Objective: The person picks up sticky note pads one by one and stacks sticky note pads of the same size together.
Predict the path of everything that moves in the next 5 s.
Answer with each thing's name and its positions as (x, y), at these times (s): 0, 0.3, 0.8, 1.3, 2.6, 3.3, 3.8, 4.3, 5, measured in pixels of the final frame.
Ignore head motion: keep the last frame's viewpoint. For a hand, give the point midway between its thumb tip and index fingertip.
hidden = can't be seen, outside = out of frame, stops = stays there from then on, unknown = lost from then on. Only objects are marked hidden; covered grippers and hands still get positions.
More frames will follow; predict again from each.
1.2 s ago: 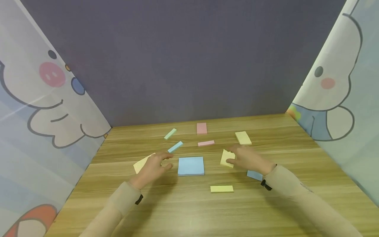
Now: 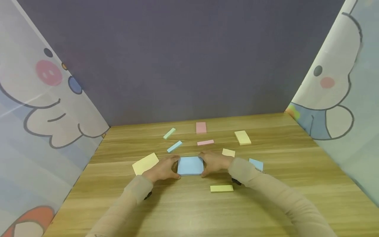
left hand: (179, 171) (179, 170) (183, 170) (186, 168) (185, 167) (175, 161) (158, 161) (144, 163) (136, 173)
right hand: (198, 170) (199, 169) (201, 169) (204, 166) stops

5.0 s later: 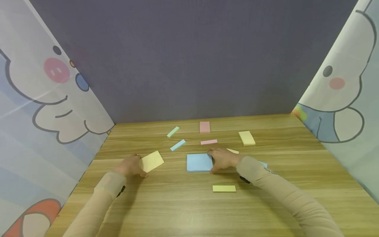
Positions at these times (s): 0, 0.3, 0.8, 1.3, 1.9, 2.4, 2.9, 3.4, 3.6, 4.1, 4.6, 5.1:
large yellow sticky note pad: (150, 163) (150, 162) (150, 162) (151, 162) (151, 162) (152, 160) (155, 158) (159, 156) (161, 155) (166, 153) (171, 153) (176, 152)
left hand: (140, 170) (140, 170) (140, 173) (140, 171) (141, 169) (142, 167) (145, 165) (149, 162) (151, 160) (156, 158) (161, 157) (166, 157)

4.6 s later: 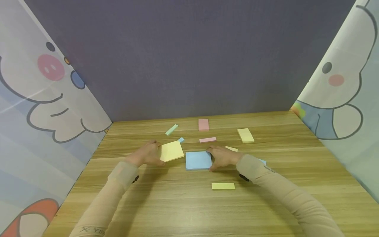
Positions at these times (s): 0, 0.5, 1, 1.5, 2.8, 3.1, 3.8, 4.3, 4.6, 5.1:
large yellow sticky note pad: (170, 151) (174, 151) (179, 152) (184, 153) (188, 154) (189, 155) (193, 158) (195, 160) (197, 160) (199, 161)
left hand: (160, 156) (164, 156) (170, 157) (175, 157) (179, 160) (181, 160) (185, 163) (188, 164) (189, 165) (191, 166)

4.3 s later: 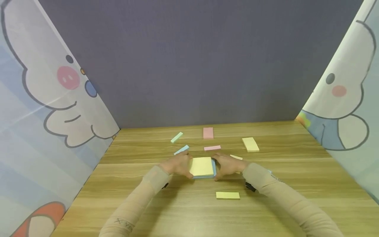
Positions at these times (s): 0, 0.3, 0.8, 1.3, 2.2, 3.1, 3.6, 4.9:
left hand: (192, 171) (193, 172) (195, 172) (195, 173) (195, 174) (196, 173) (196, 172) (219, 202)
right hand: (212, 171) (213, 171) (213, 171) (213, 170) (212, 170) (212, 170) (212, 170) (235, 197)

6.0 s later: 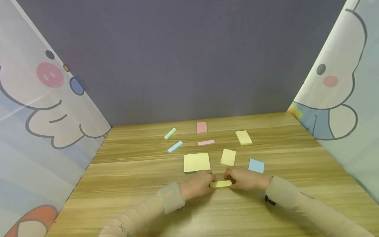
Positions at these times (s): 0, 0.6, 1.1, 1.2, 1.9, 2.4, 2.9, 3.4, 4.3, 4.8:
left hand: (215, 189) (214, 183) (214, 183) (214, 183) (211, 178) (202, 159) (197, 144) (200, 148) stops

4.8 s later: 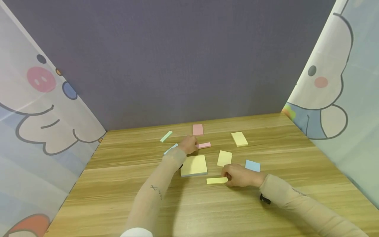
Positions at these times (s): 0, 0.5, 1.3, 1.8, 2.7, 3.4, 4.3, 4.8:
narrow pink sticky note pad: (203, 145) (204, 146) (209, 149) (210, 155) (210, 167) (215, 174) (217, 178) (217, 178)
left hand: (198, 149) (198, 150) (203, 154) (202, 160) (203, 173) (208, 179) (210, 184) (210, 185)

